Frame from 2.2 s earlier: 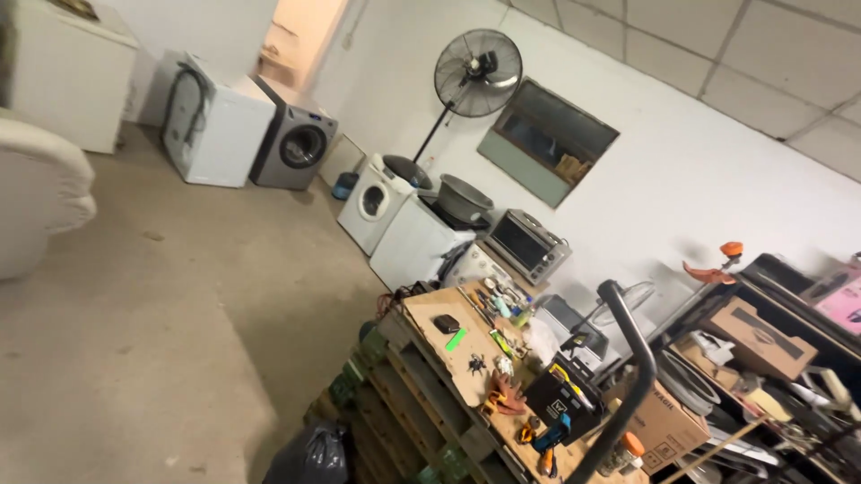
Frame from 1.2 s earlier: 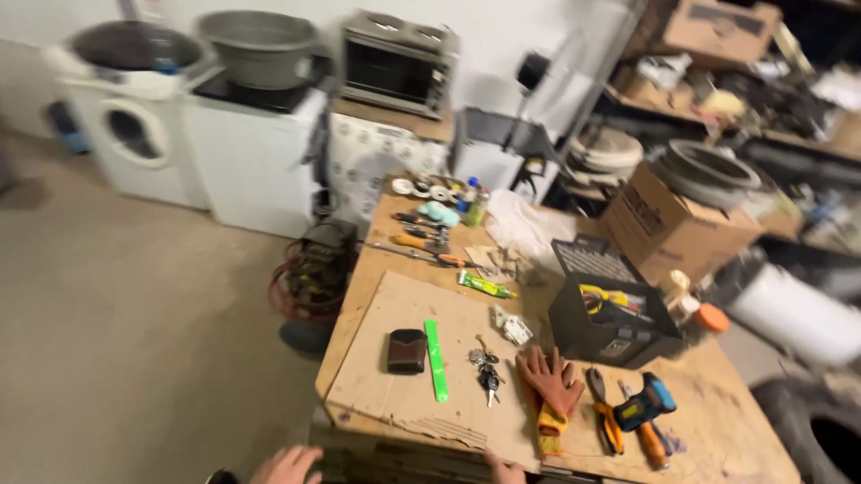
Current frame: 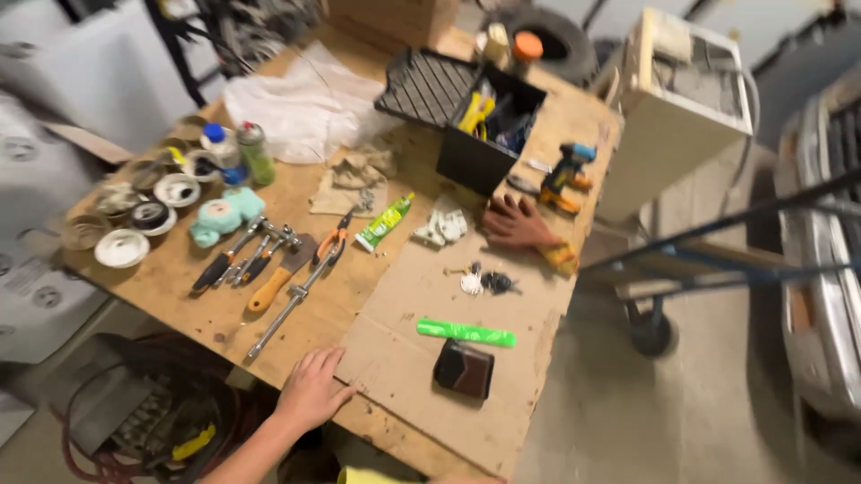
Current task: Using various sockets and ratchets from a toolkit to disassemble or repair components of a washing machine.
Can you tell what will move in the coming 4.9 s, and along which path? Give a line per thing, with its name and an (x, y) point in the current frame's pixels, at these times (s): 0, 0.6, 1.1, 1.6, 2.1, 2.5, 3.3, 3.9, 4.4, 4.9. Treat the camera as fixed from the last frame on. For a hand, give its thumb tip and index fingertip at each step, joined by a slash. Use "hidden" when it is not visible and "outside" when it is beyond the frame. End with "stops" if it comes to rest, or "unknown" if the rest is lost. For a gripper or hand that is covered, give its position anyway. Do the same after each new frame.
long chrome extension bar: (287, 311) (336, 255) (354, 261) (463, 294) (447, 283) (448, 289) (458, 273) (448, 280) (395, 265) (389, 259)
orange and black needle-nose pliers: (335, 238) (335, 238) (335, 238) (404, 210) (435, 305) (445, 320) (451, 308) (442, 313) (410, 287) (406, 279)
chrome ratchets with black and orange handles: (246, 255) (246, 255) (246, 255) (246, 255) (246, 255) (246, 255) (309, 191) (310, 185) (408, 214) (401, 211)
left hand: (353, 390)/(342, 343) (337, 340)/(331, 289) (361, 336)/(354, 303) (418, 250)/(409, 217) (433, 317)/(430, 283) (344, 244)/(312, 216) (294, 235)/(286, 224) (307, 235)/(295, 224) (408, 273)/(407, 261) (405, 268)/(401, 246)
right hand: (469, 467)/(464, 434) (475, 367)/(462, 376) (390, 287)/(381, 301) (474, 321)/(464, 335) (457, 317)/(441, 314) (465, 309)/(458, 311) (468, 294)/(462, 297) (455, 298)/(453, 296) (422, 275)/(410, 268) (414, 255)/(404, 252)

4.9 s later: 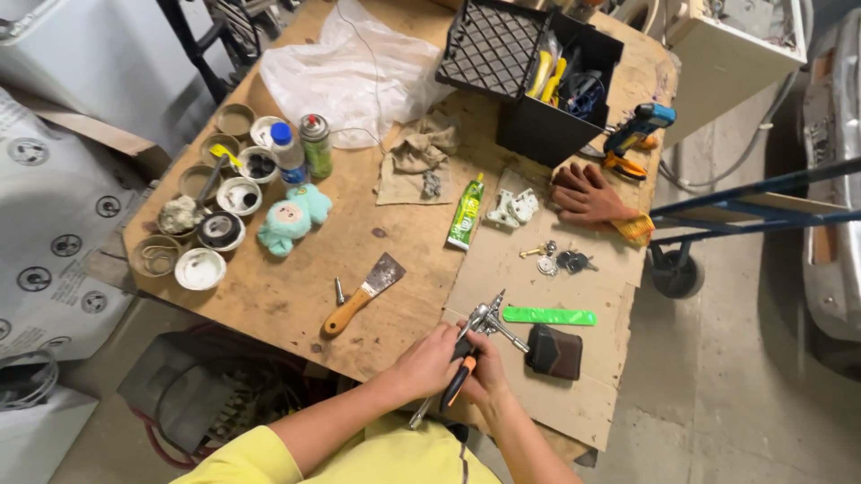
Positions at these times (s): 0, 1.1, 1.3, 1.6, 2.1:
long chrome extension bar: (447, 372) (464, 362) (495, 404) outside outside
orange and black needle-nose pliers: (460, 376) (486, 357) (520, 414) outside outside
chrome ratchets with black and orange handles: (472, 336) (497, 337) (540, 416) outside outside
slim deep chrome socket: (339, 290) (339, 290) (339, 290) (374, 318) (412, 347)
short chrome socket: hidden (416, 367) (427, 389) hidden hidden
left hand: (460, 360)/(457, 327) (413, 368)/(424, 345) (425, 388)/(426, 379) (351, 378)/(346, 370) (407, 328)/(407, 317)
right hand: (470, 330)/(458, 323) (487, 322)/(482, 315) (524, 359)/(518, 355) outside outside

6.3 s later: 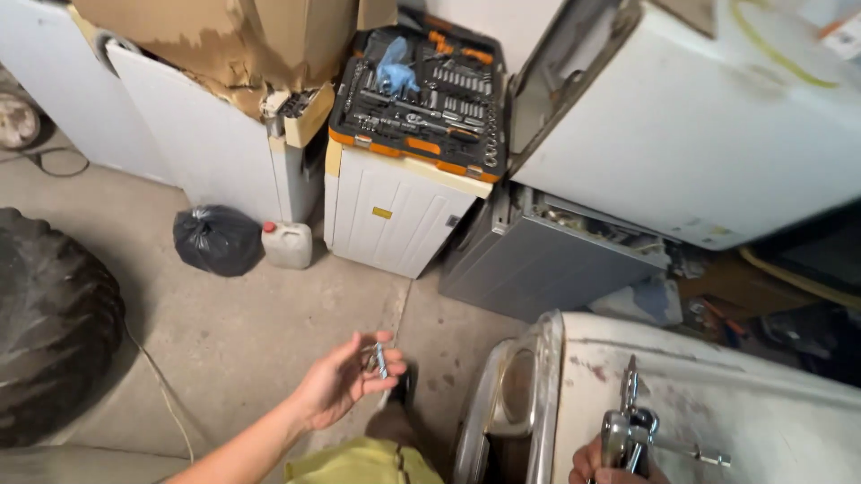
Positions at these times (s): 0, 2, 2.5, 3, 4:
chrome ratchets with black and orange handles: (627, 444) hidden (516, 245) (512, 207) (513, 229)
short chrome socket: hidden (399, 127) hidden hidden (427, 108)
left hand: (359, 337)/(387, 337) (393, 125)/(396, 125) (396, 134)/(393, 130) (393, 134)/(388, 127) (427, 109)/(424, 106)

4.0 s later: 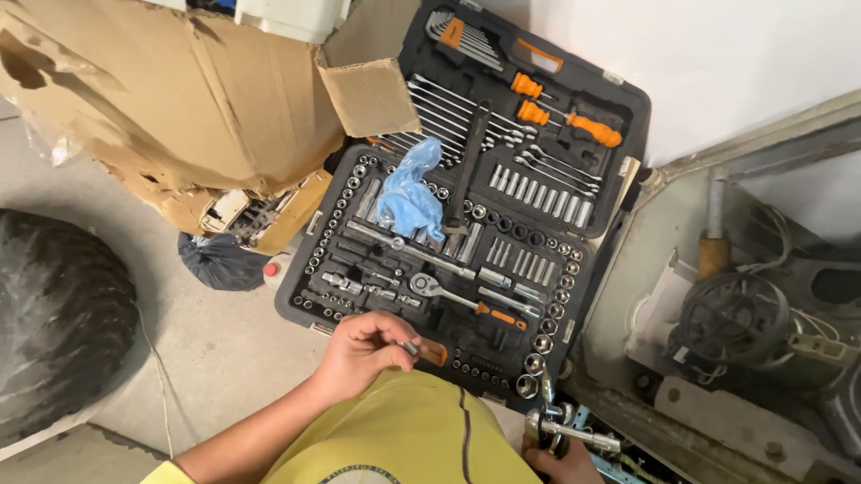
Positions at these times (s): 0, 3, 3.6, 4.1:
chrome ratchets with black and orange handles: (546, 430) hidden hidden (526, 421)
short chrome socket: (410, 348) (425, 318) (431, 317) (346, 276)
left hand: (409, 354)/(407, 342) (440, 314)/(415, 297) (416, 310)/(428, 297) (340, 285)/(343, 261)

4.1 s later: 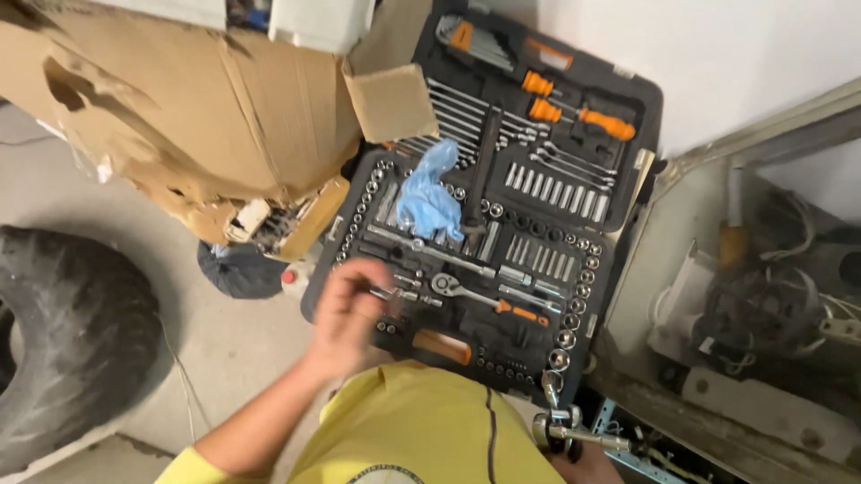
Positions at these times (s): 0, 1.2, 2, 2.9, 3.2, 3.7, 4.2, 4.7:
long chrome extension bar: hidden hidden (537, 367) (565, 393) (573, 399) (563, 397) (562, 382) (558, 352)
orange and black needle-nose pliers: hidden (593, 477) (558, 415) (577, 444) (584, 451) (574, 448) (570, 428) (562, 422)
chrome ratchets with black and orange handles: (556, 432) (591, 424) (545, 372) (571, 392) (581, 399) (569, 396) (575, 371) (548, 367)
left hand: (375, 301)/(377, 277) (424, 372)/(418, 340) (521, 374)/(524, 347) (540, 264)/(539, 247) (537, 266)/(544, 248) (535, 280)/(540, 250) (566, 370)/(573, 350) (554, 370)/(556, 349)
right hand: (551, 461)/(557, 436) (574, 438)/(568, 421) (551, 365)/(541, 350) (563, 409)/(559, 392) (568, 412)/(566, 396) (558, 411)/(554, 395) (561, 385)/(552, 361) (546, 382)/(542, 355)

